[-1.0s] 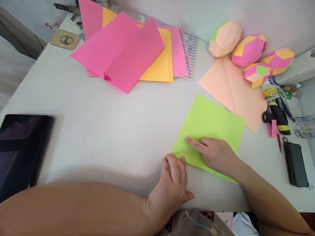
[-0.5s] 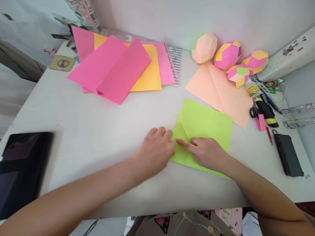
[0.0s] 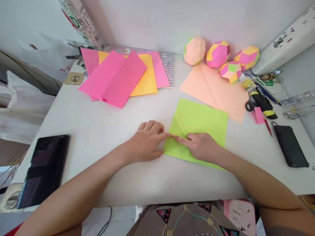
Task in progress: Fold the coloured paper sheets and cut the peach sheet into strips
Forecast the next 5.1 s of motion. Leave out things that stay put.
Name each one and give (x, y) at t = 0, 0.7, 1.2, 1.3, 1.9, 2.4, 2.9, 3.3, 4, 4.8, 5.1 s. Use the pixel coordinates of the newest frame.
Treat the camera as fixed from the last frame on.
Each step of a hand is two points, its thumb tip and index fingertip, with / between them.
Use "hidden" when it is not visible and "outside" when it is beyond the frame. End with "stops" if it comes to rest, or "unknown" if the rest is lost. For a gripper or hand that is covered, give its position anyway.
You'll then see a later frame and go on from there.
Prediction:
lime green paper sheet: (198, 130) (201, 131) (200, 134) (200, 134) (183, 133) (187, 131) (187, 131) (186, 130) (183, 129) stops
left hand: (161, 148)/(172, 137) (165, 150)/(171, 136) (163, 150)/(170, 136) (163, 150)/(170, 137) (174, 169)/(171, 163) (179, 165)/(179, 164) (186, 168)/(192, 160) (198, 164)/(202, 155) (195, 173)/(209, 161) (197, 182)/(207, 164) (197, 188)/(208, 166)
right hand: (191, 143)/(175, 137) (181, 160)/(177, 148) (173, 163)/(169, 156) (174, 164)/(170, 157) (236, 161)/(240, 151) (224, 147)/(222, 141) (225, 149)/(218, 145) (223, 148)/(217, 141) stops

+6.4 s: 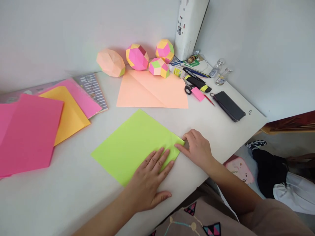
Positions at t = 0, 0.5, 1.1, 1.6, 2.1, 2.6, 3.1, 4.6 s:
lime green paper sheet: (135, 145) (137, 146) (137, 147) (136, 148) (140, 149) (141, 150) (147, 141) (147, 136)
left hand: (172, 195)/(175, 162) (172, 195)/(176, 162) (172, 196)/(176, 163) (172, 196)/(176, 163) (152, 192)/(161, 175) (153, 196)/(156, 171) (143, 185)/(146, 171) (120, 174)/(130, 155)
right hand: (176, 144)/(184, 141) (187, 137)/(190, 138) (175, 154)/(179, 135) (176, 154)/(180, 136) (179, 149)/(180, 134) (154, 186)/(149, 166) (187, 150)/(181, 140) (179, 159)/(172, 158)

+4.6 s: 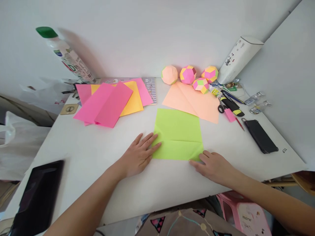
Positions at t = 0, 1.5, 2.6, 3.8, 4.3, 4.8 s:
lime green paper sheet: (178, 134) (180, 136) (180, 135) (176, 142) stops
left hand: (151, 155)/(162, 144) (149, 153)/(151, 135) (152, 152)/(152, 134) (151, 158)/(156, 160) (157, 165)/(165, 150) (154, 155)/(145, 167)
right hand: (199, 165)/(192, 161) (179, 151)/(183, 141) (179, 151)/(183, 142) (219, 147)/(197, 144) (201, 157)/(192, 153) (199, 149)/(199, 153)

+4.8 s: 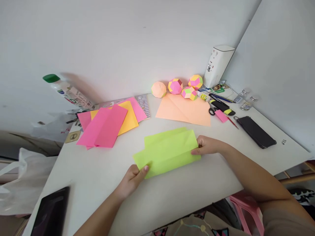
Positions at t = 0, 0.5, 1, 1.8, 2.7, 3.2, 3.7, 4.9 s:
lime green paper sheet: (168, 151) (174, 156) (180, 161) (182, 158) (179, 155) stops
left hand: (149, 168)/(143, 181) (152, 162)/(148, 173) (154, 161)/(152, 147) (181, 187)/(180, 164) (179, 184)/(176, 163) stops
right hand: (192, 155)/(195, 158) (191, 143)/(186, 141) (173, 147)/(170, 145) (179, 140)/(172, 137) (180, 138)/(169, 137) (181, 138)/(170, 135) stops

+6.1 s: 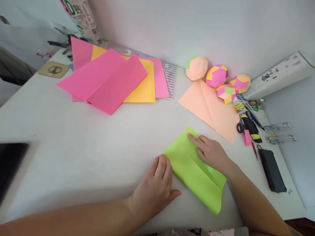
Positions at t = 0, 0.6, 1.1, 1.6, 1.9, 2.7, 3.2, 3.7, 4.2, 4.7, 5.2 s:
lime green paper sheet: (196, 167) (197, 169) (196, 170) (197, 170) (198, 171) (188, 182) (184, 180) (177, 202) (180, 199) (180, 198) (183, 200)
left hand: (181, 190)/(170, 162) (177, 182)/(168, 163) (176, 184)/(168, 164) (177, 186)/(175, 169) (176, 181)/(175, 171) (176, 206)/(168, 216) (174, 199)/(187, 183) (190, 204)/(186, 192) (185, 200)/(197, 178) (185, 200)/(197, 175) (184, 200)/(197, 178)
right hand: (200, 146)/(189, 135) (198, 148)/(187, 135) (197, 148)/(187, 136) (197, 147)/(187, 136) (197, 148)/(186, 136) (217, 189)/(217, 175) (214, 191)/(210, 177) (211, 186)/(203, 175) (213, 187)/(206, 176) (213, 188)/(205, 175) (215, 189)/(222, 176)

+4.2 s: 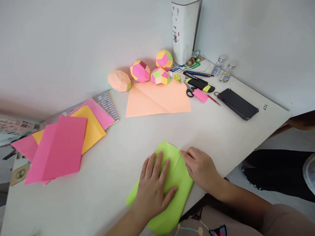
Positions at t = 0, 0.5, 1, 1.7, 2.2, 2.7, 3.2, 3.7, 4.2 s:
right hand: (188, 157)/(180, 152) (188, 157)/(179, 152) (188, 158)/(187, 144) (195, 163)/(197, 146) (197, 162)/(196, 145) (199, 164)/(201, 145) (195, 162)/(199, 144) (196, 163)/(199, 146) (197, 164)/(192, 151)

